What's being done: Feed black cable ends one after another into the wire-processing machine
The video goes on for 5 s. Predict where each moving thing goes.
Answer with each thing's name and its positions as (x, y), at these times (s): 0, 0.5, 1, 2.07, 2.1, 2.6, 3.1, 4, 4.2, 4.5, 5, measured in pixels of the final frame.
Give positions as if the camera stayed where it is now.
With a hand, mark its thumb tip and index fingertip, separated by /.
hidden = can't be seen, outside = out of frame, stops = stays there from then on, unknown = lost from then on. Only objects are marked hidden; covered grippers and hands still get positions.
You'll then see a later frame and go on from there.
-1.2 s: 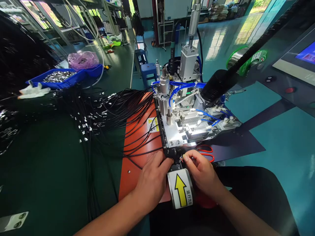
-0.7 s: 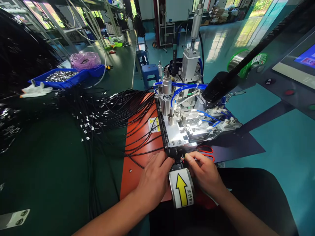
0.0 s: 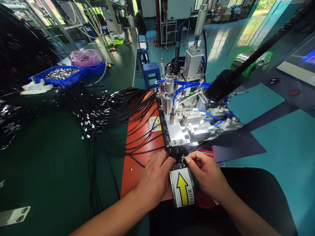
left hand: (169, 165)/(175, 164) (169, 165)/(176, 164) (168, 166)/(175, 163) (163, 168)/(169, 162) (164, 168)/(169, 162) (166, 166)/(170, 159) (163, 177)/(175, 162) (178, 167)/(180, 169) (178, 167)/(179, 170) stops
right hand: (186, 157)/(187, 165) (189, 157)/(183, 155) (187, 155)/(186, 160) outside outside (155, 225)/(146, 219) outside (195, 172)/(191, 160) (194, 174)/(189, 159) (194, 177)/(188, 161) (193, 164)/(187, 164)

